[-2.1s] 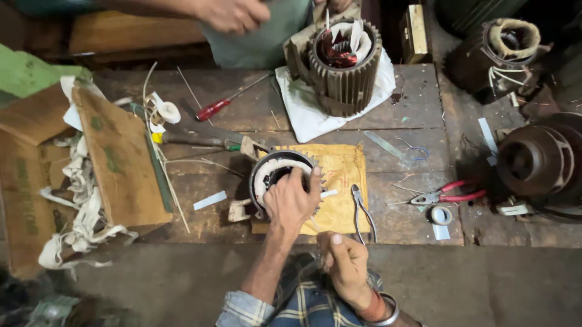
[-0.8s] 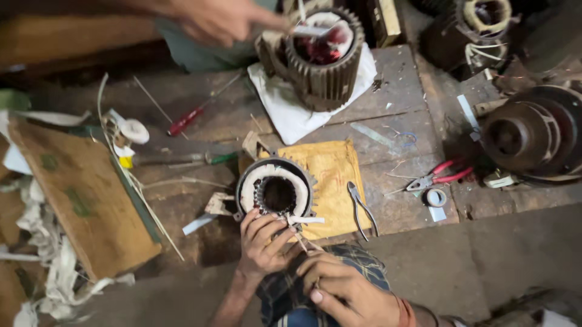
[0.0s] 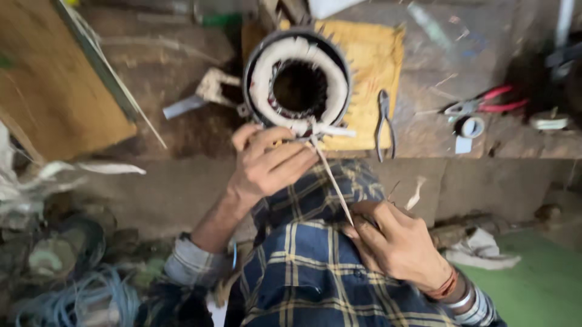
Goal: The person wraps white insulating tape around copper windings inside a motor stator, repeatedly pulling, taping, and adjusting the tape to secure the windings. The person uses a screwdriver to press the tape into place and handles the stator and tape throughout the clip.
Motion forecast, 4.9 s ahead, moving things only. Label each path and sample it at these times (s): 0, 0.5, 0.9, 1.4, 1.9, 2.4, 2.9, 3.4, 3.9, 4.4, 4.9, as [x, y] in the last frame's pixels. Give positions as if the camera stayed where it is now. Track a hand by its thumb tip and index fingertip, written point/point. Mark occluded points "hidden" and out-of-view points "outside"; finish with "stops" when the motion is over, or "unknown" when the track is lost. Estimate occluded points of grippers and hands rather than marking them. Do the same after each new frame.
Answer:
white cloth tape strip: [334, 184] [328, 192] [324, 173] [313, 154] [315, 160] [317, 154] [334, 163] [334, 160] [339, 172] [324, 185] [318, 176]
left hand: [314, 158]/[311, 151] [315, 180]/[329, 170] [307, 170]/[315, 161] [305, 163]/[315, 154] [306, 165]/[314, 156] [313, 166]/[318, 159] [321, 171]/[311, 170] [322, 171]/[314, 167] [326, 173]/[325, 167] [309, 157]/[312, 150] [309, 160]/[311, 151]
right hand: [353, 232]/[359, 223] [333, 247]/[343, 235] [330, 166]/[326, 169] [318, 151]/[317, 138] [316, 151]/[312, 139] [323, 155]/[317, 139] [367, 61]/[387, 79] [363, 61]/[379, 82] [343, 179]/[343, 170] [328, 221]/[330, 214] [342, 167]/[340, 159]

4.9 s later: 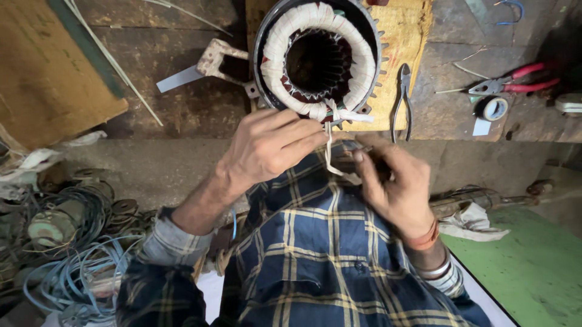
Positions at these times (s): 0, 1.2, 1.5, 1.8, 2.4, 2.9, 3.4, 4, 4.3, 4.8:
white cloth tape strip: [331, 163] [321, 139] [323, 135] [323, 134] [323, 155] [349, 198] [393, 149] [420, 177] [434, 172] [537, 164]
thin copper wire needle: hidden hidden hidden hidden hidden hidden hidden [579, 189] outside outside
left hand: [321, 145]/[325, 136] [313, 132]/[319, 123] [316, 128]/[328, 118] [316, 124]/[322, 116] [314, 145]/[323, 141] [328, 136]/[330, 132] [346, 147]/[337, 145] [349, 172]/[349, 164] [360, 171]/[368, 159] [463, 190]/[467, 166]
right hand: [357, 154]/[356, 145] [335, 130]/[331, 113] [335, 118]/[334, 106] [335, 119]/[332, 110] [340, 143]/[339, 137] [385, 272]/[365, 244] [451, 154]/[451, 141] [573, 171]/outside outside outside

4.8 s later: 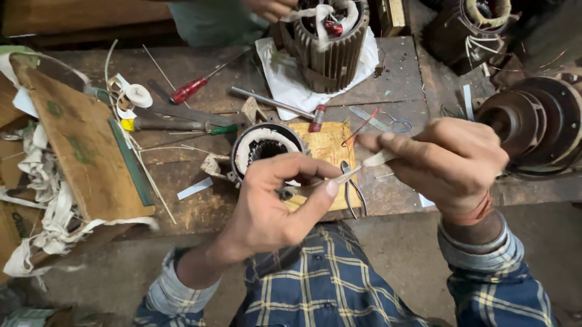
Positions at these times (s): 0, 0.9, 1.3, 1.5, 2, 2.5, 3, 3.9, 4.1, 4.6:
white cloth tape strip: [359, 168] [330, 183] [329, 187] [330, 202] [346, 216] [367, 207] [375, 156] [278, 191] [269, 206] [271, 227]
thin copper wire needle: [363, 126] hidden hidden hidden [379, 175] [360, 158] [355, 144] [336, 221] [334, 231] [372, 238]
left hand: [327, 189]/[330, 179] [343, 193]/[344, 168] [344, 202]/[347, 151] [339, 218]/[336, 178] [310, 234]/[287, 212] [348, 226]/[339, 193] [357, 162]/[344, 120] [289, 230]/[291, 209] [266, 258]/[271, 235] [273, 248]/[286, 198]
right hand: [378, 144]/[387, 132] [347, 187]/[348, 175] [351, 188]/[351, 177] [350, 204]/[351, 196] [387, 217]/[390, 202] [370, 186]/[373, 184] [365, 165]/[383, 159] [348, 227]/[347, 224] [401, 214]/[399, 220] [396, 237]/[399, 224]

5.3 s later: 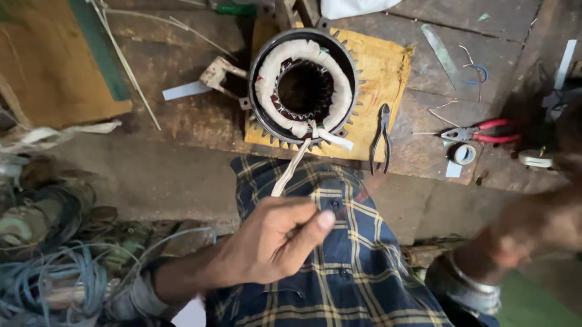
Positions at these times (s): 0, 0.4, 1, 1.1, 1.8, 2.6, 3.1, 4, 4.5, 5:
motor stator with taped windings: [303, 86] [303, 86] [303, 86] [303, 86] [303, 86] [300, 83] [311, 98] [305, 86] [284, 107] [290, 113]
white cloth tape strip: [291, 169] [281, 178] [275, 169] [279, 178] [340, 228] [312, 232] [390, 207] [303, 182] [295, 135] [313, 139]
thin copper wire needle: hidden hidden [391, 225] [408, 248] [402, 196] [395, 131] [447, 125] [328, 122] [269, 120] hidden
left hand: [328, 226]/[300, 245] [338, 268]/[311, 271] [362, 259]/[330, 259] [373, 288]/[357, 269] [307, 200]/[313, 194] [309, 188]/[319, 183] [314, 211]/[326, 204] [312, 201]/[319, 188] [287, 170]/[290, 159] [290, 156]/[287, 147]
right hand: [523, 184]/[542, 183] [370, 259]/[372, 256] [461, 247]/[466, 234] [433, 232]/[439, 213] [452, 254]/[464, 230] [417, 118]/[416, 101] [406, 124]/[397, 116] [336, 106]/[335, 97] [306, 90]/[300, 84] [308, 114]/[301, 105]

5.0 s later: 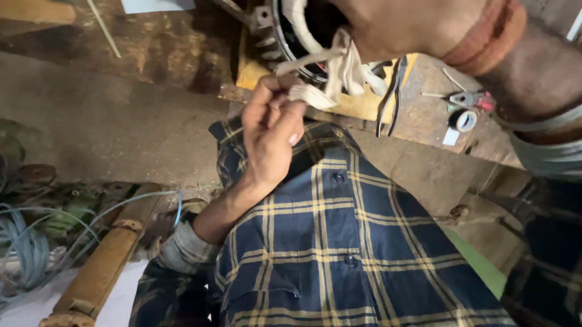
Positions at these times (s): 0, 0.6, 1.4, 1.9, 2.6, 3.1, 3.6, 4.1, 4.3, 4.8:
motor stator with taped windings: [309, 38] [313, 21] [325, 7] outside [345, 2] [341, 0] [341, 7] [336, 7] [338, 2] outside
white cloth tape strip: [332, 77] [337, 100] [296, 49] [328, 55] [356, 84] [386, 100] [328, 116] [361, 109] [344, 123] [361, 114]
thin copper wire needle: hidden hidden [291, 0] [333, 58] [390, 134] [449, 129] [434, 140] [413, 140] [406, 138] [424, 137]
left hand: [298, 99]/[296, 87] [294, 103]/[297, 99] [293, 94]/[283, 89] [310, 89]/[289, 75] [334, 115]/[324, 81] [360, 190]/[382, 180] [340, 171]/[325, 169] [327, 146]/[342, 134] [307, 134]/[325, 122] [306, 129]/[312, 120]
right hand: [333, 41]/[325, 30] [340, 56]/[337, 43] [374, 28]/outside [377, 110]/[385, 103] [345, 143]/[349, 122] [370, 134]/[376, 126] [324, 145]/[343, 128] [325, 153]/[329, 137] [325, 151]/[330, 138] [317, 137]/[329, 115]

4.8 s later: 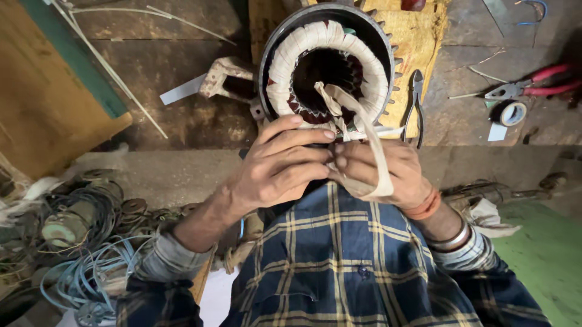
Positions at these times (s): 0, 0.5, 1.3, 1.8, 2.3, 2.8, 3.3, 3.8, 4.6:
motor stator with taped windings: [326, 73] [325, 76] [324, 69] [320, 57] [320, 77] [323, 80] [324, 84] [326, 79] [327, 72]
white cloth tape strip: [373, 150] [386, 152] [401, 107] [382, 103] [348, 80] [371, 84] [411, 164] [347, 130] [367, 153]
thin copper wire needle: [438, 165] [456, 163] [467, 91] [418, 47] hidden hidden hidden hidden hidden
left hand: [324, 172]/[327, 167] [337, 157]/[342, 149] [336, 147]/[329, 148] [337, 163]/[345, 146] [340, 155]/[331, 140] [342, 150]/[338, 120] [342, 146]/[338, 120] [343, 137]/[340, 112] [355, 119]/[334, 106]
right hand: [337, 174]/[342, 157] [357, 179]/[354, 167] [363, 143]/[369, 134] [351, 122]/[351, 103] [365, 108]/[375, 91] [352, 168]/[366, 163] [473, 212]/[465, 215] [352, 152]/[361, 155] [409, 174]/[386, 193]

